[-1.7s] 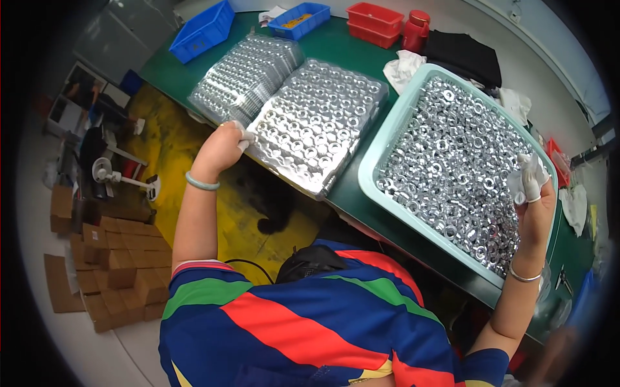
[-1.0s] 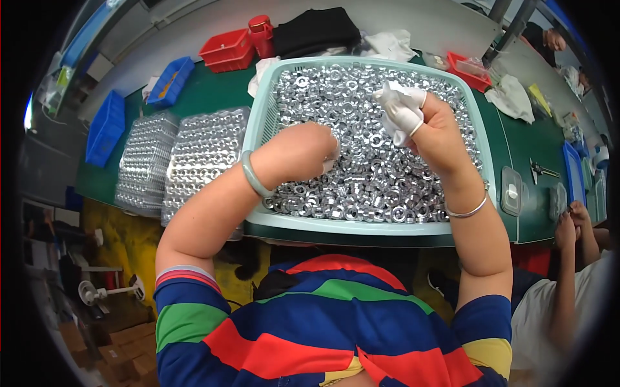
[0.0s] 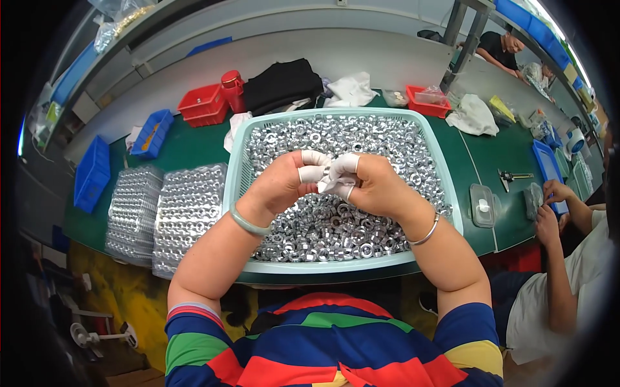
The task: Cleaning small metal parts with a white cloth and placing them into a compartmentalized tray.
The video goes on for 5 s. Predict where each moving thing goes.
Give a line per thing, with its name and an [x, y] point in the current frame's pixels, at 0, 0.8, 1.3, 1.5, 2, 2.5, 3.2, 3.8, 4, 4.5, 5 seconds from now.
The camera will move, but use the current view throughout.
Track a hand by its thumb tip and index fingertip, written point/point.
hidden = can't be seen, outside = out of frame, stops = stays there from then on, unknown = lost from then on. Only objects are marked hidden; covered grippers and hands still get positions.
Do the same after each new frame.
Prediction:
white cleaning cloth: [337, 177] [343, 152] [343, 168] [349, 165] [349, 158] [345, 169] [341, 209] [338, 189] [347, 180] [358, 167] [349, 163]
shiny metal nut: [328, 163] [329, 158] [328, 162] [330, 166] [334, 165] [308, 174] [158, 289] hidden hidden hidden hidden
left hand: [327, 169]/[329, 164] [323, 162]/[333, 160] [318, 160]/[331, 166] [320, 161]/[331, 170] [326, 162]/[337, 167] [296, 173]/[308, 174] [157, 294]/[157, 288] [166, 267]/[165, 255] [256, 242]/[262, 232] [297, 226]/[304, 220] [327, 187]/[326, 181]
right hand: [332, 184]/[334, 176] [340, 147]/[337, 141] [333, 175]/[328, 156] [340, 167]/[331, 158] [338, 157]/[331, 155] [340, 156]/[329, 147] [333, 192]/[324, 177] [330, 170]/[320, 163] [339, 164]/[330, 156] [348, 154]/[338, 146] [343, 164]/[341, 152]

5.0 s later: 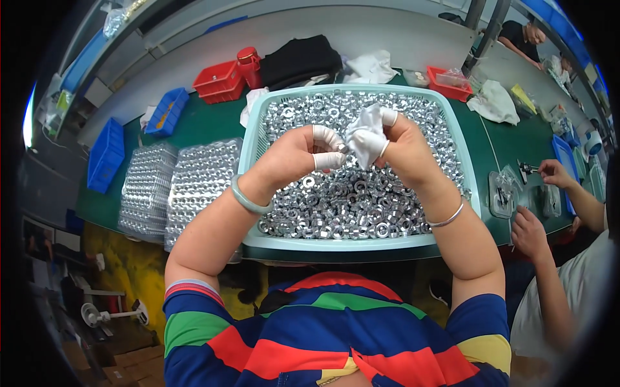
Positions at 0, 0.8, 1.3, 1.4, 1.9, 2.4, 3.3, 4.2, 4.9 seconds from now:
white cleaning cloth: [366, 134] [359, 122] [351, 144] [352, 144] [364, 132] [362, 124] [350, 169] [346, 183] [354, 155]
shiny metal nut: [346, 152] [343, 136] [340, 139] [340, 139] [338, 143] [346, 142] [268, 178] [183, 261] hidden
left hand: [343, 159]/[342, 153] [338, 130]/[354, 131] [332, 130]/[351, 138] [332, 130]/[349, 140] [328, 134]/[340, 147] [344, 152]/[341, 139] [262, 192]/[261, 177] [179, 265]/[179, 260] [302, 208]/[303, 202]
right hand: [360, 135]/[358, 124] [350, 125]/[349, 115] [348, 158]/[346, 144] [348, 158]/[346, 144] [355, 132]/[353, 121] [353, 126]/[350, 120] [350, 159]/[344, 160] [344, 176]/[339, 171] [351, 149]/[347, 150]

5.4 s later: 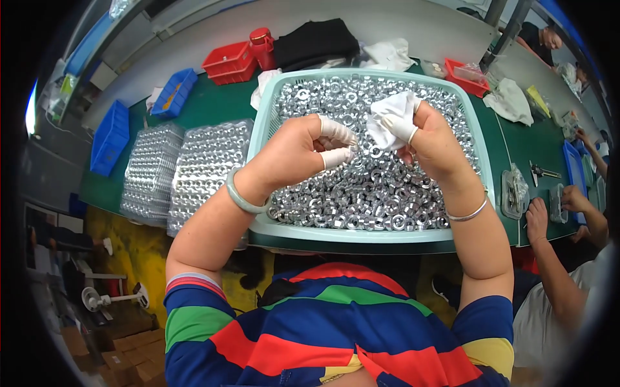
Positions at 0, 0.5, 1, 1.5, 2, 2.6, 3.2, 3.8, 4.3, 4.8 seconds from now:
white cleaning cloth: [391, 119] [386, 106] [377, 113] [389, 120] [384, 135] [366, 172] [367, 151] [390, 126] [406, 113] [399, 107]
shiny metal nut: [353, 149] [371, 126] [358, 123] [347, 126] [327, 136] [188, 256] hidden hidden hidden hidden
shiny metal nut: hidden hidden hidden hidden hidden hidden hidden hidden [377, 106] [378, 120]
left hand: [346, 156]/[348, 145] [365, 125]/[376, 123] [352, 112]/[369, 120] [339, 117]/[348, 127] [317, 130]/[331, 139] [185, 257]/[184, 251] [192, 238]/[194, 225] [330, 197]/[326, 190] [370, 112]/[380, 109] [362, 115]/[375, 118]
right hand: [388, 119]/[382, 112] [380, 114]/[370, 105] [370, 125]/[369, 108] [376, 131]/[375, 118] [369, 137]/[371, 127] [353, 177]/[358, 160] [356, 157]/[357, 143] [378, 134]/[376, 122] [391, 115]/[386, 104] [388, 108]/[383, 105]

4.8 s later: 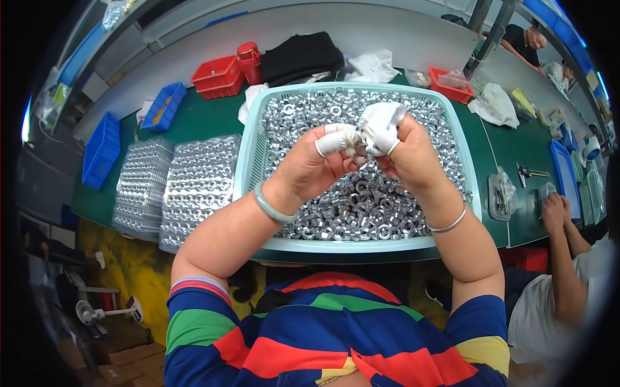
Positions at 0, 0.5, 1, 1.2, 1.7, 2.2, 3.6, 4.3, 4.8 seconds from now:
white cleaning cloth: [381, 125] [378, 123] [376, 127] [382, 124] [379, 131] [370, 139] [354, 170] [370, 140] [377, 133]
shiny metal nut: [360, 138] [359, 141] [347, 148] [348, 143] [358, 148] [354, 156] [193, 271] hidden hidden
left hand: [345, 134]/[358, 137] [350, 136]/[364, 139] [335, 135]/[358, 148] [336, 137]/[352, 146] [354, 159]/[354, 146] [350, 168]/[354, 156] [188, 272]/[192, 266] [318, 206]/[322, 199] [336, 169]/[341, 158]
right hand: [370, 127]/[365, 123] [371, 128]/[367, 114] [368, 135]/[366, 128] [373, 128]/[369, 121] [371, 136]/[367, 126] [363, 136]/[354, 138] [352, 169]/[345, 155] [365, 142]/[361, 137] [370, 136]/[364, 129]

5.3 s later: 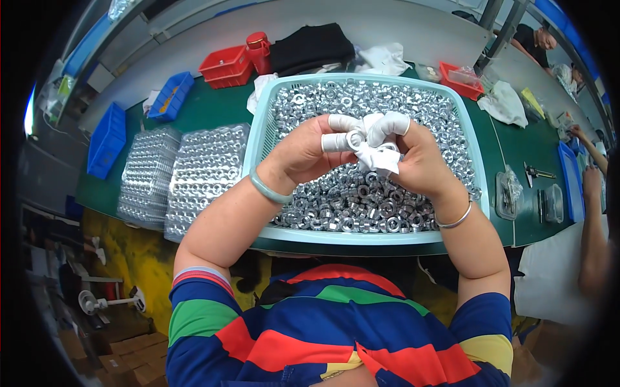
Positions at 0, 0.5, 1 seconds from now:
white cleaning cloth: [378, 145] [374, 135] [367, 162]
shiny metal nut: [356, 139] [342, 140] [327, 141]
left hand: [355, 140]/[364, 133] [357, 139]/[359, 122] [323, 137]/[329, 116]
right hand: [364, 159]/[371, 143] [363, 149]/[363, 137] [358, 173]/[361, 165]

